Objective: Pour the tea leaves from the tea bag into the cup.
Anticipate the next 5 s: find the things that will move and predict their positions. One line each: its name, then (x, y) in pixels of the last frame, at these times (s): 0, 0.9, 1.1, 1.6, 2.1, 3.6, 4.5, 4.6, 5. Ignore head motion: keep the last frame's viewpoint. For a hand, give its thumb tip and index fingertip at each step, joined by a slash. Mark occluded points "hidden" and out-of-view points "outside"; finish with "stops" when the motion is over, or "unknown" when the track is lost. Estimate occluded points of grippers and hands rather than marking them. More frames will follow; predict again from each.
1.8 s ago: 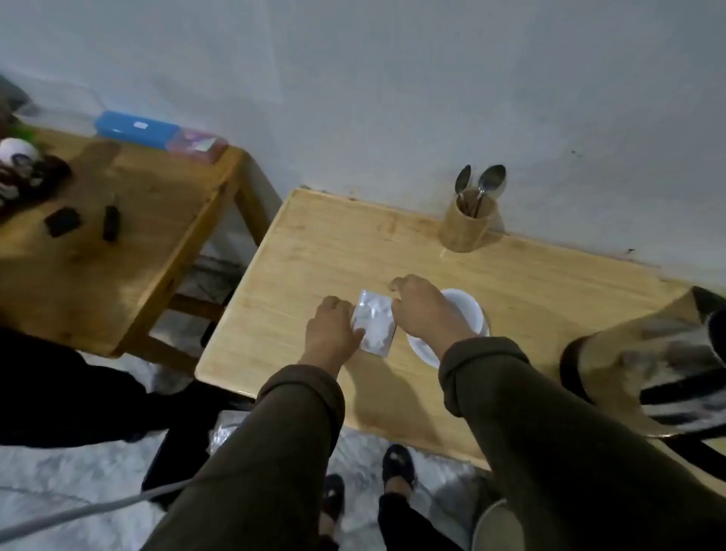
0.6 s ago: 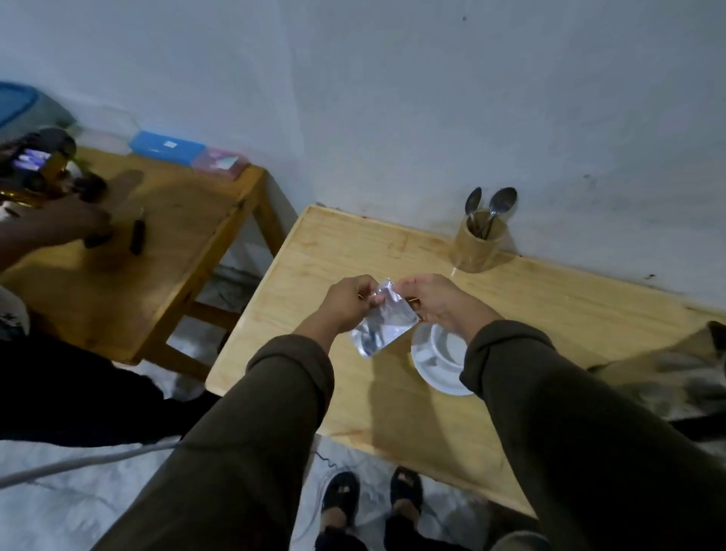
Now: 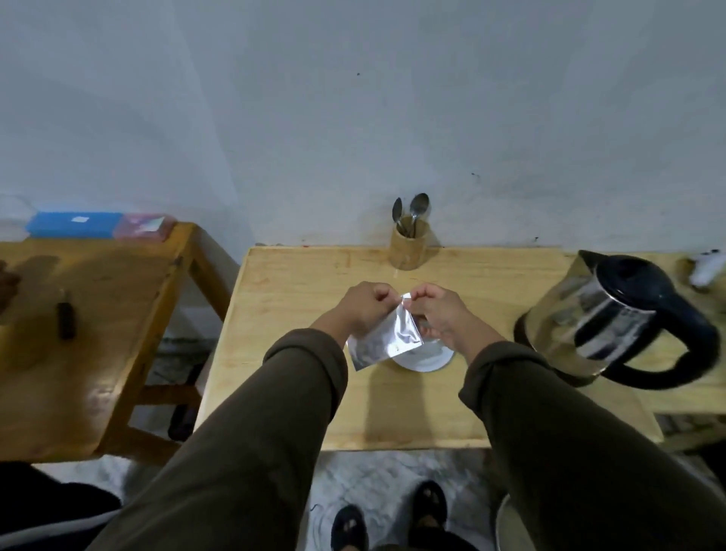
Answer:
silver foil tea packet: (386, 336) (424, 330) (428, 329) (425, 328) (424, 327) (441, 323) (437, 314) stops
left hand: (398, 296)/(401, 306) (423, 290)/(430, 295) (428, 296)/(428, 307) (431, 305)/(419, 319) (421, 312)/(420, 318) (422, 309)/(424, 314) (422, 314)/(417, 321) (415, 308)/(413, 314) (409, 314)/(414, 320)
right hand: (403, 309)/(407, 302) (437, 288)/(431, 287) (438, 296)/(430, 298) (442, 306)/(428, 307) (441, 310)/(431, 312) (452, 316)/(451, 316) (449, 296)/(451, 291) (450, 299)/(445, 288) (447, 321)/(433, 298)

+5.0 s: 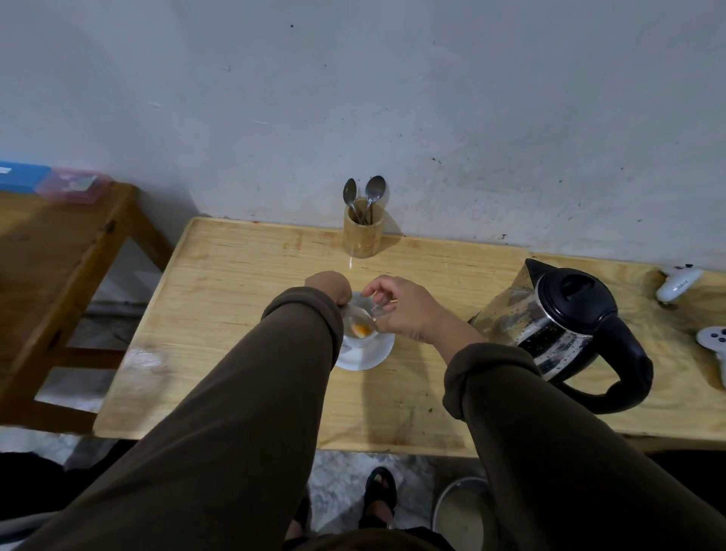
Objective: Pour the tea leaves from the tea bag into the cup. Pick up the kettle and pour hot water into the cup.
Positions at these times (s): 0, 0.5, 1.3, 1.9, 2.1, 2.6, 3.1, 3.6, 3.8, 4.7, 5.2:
silver foil tea packet: (362, 310) (361, 303) (361, 292) (349, 295) (347, 291) (352, 295) (355, 308) (325, 300) (298, 310) (276, 337) (271, 341)
left hand: (341, 310)/(340, 318) (341, 300)/(344, 294) (350, 296)/(350, 294) (340, 303)/(343, 297) (337, 298)/(341, 291) (339, 292)/(341, 293) (342, 294)/(343, 306) (302, 310)/(299, 305) (273, 316)/(272, 314) (268, 353)/(268, 329) (345, 384)/(317, 337)
right hand: (371, 324)/(361, 296) (376, 301)/(377, 299) (379, 295)/(381, 302) (361, 298)/(368, 300) (361, 294)/(369, 300) (361, 304)/(374, 307) (364, 315)/(362, 304) (349, 311)/(366, 278) (309, 331)/(311, 319) (284, 354)/(283, 343) (412, 339)/(403, 314)

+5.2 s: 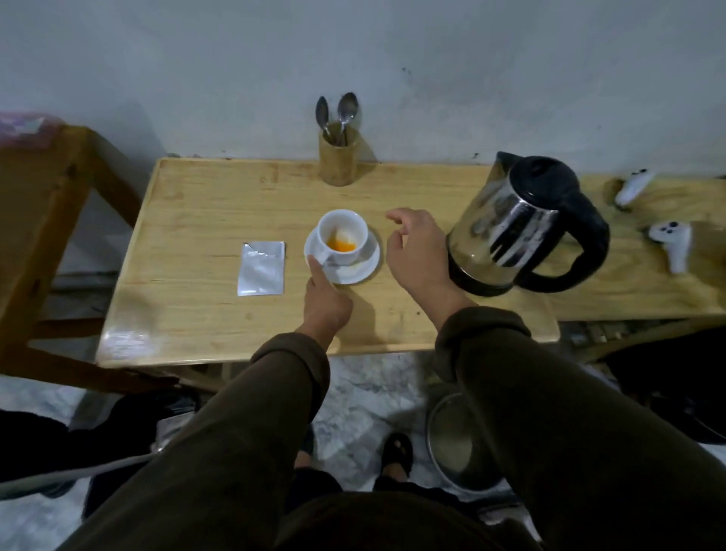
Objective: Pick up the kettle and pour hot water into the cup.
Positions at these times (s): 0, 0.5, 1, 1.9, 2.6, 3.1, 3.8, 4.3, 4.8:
steel electric kettle with black handle: (518, 227) (518, 227) (510, 225) (453, 231) stops
left hand: (340, 293)/(308, 254) (365, 288)/(314, 262) (368, 292)/(316, 264) (361, 280)/(315, 266) (364, 297)/(315, 261) (346, 272)/(317, 263) (327, 256)/(321, 260) stops
right hand: (399, 233)/(388, 213) (551, 245)/(565, 204) (572, 235)/(572, 220) (476, 178)/(473, 165) (468, 170)/(464, 156) (466, 172)/(461, 156) (460, 168)/(455, 153) stops

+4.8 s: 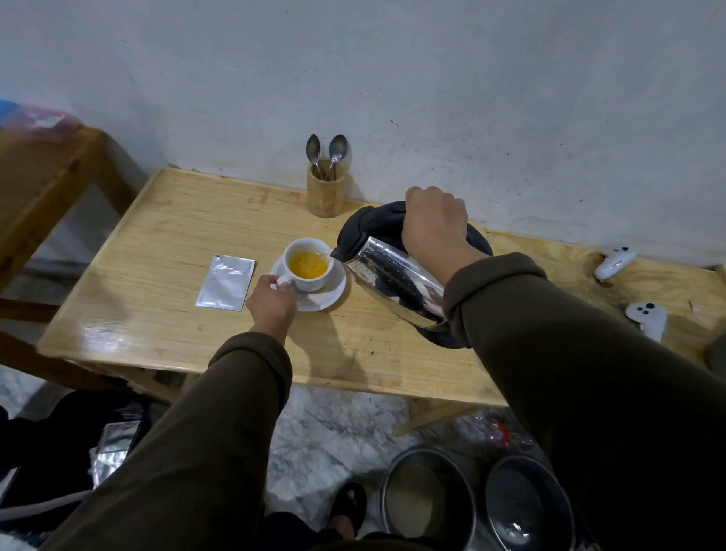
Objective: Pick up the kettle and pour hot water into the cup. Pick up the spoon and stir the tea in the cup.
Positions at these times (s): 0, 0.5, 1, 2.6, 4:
steel electric kettle with black handle: (404, 273) (412, 268) (467, 271) (457, 271) (457, 271)
left hand: (284, 282)/(278, 282) (295, 287)/(271, 280) (307, 298)/(271, 278) (293, 297)/(283, 282) (292, 294)/(284, 286)
right hand: (414, 214)/(415, 201) (451, 226)/(452, 216) (518, 276)/(521, 263) (389, 277)/(393, 276) (316, 166)/(318, 172)

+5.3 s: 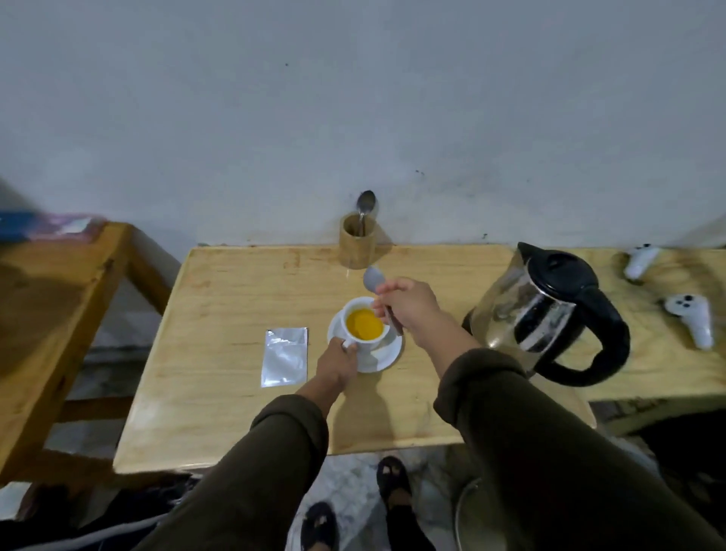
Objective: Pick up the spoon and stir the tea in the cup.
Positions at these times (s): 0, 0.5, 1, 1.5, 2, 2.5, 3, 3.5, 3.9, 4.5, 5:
small metal spoon: (386, 303) (388, 302) (385, 312) (374, 312) (379, 311) (381, 311) (379, 311) stops
right hand: (383, 301)/(376, 295) (376, 296)/(374, 309) (387, 308)/(381, 312) (380, 301)/(374, 314) (382, 302)/(372, 309) stops

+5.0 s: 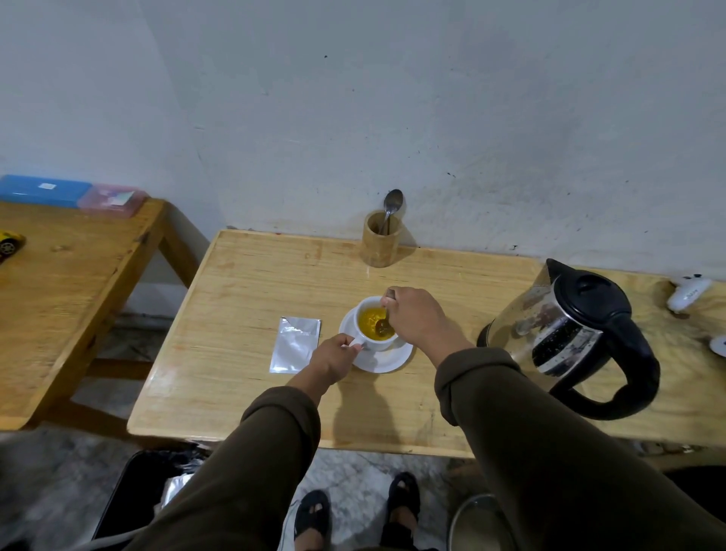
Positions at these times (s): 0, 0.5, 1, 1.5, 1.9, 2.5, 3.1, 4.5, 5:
small metal spoon: (387, 312) (389, 313) (388, 316) (385, 315) (384, 305) (378, 306) (379, 309) (431, 369) (431, 371)
right hand: (387, 295)/(387, 306) (389, 296)/(387, 305) (390, 300)/(388, 307) (386, 298)/(383, 306) (388, 297)/(380, 302) (378, 295)/(376, 305) (378, 301)/(375, 307) (433, 396)/(434, 392) (428, 385)/(436, 391)

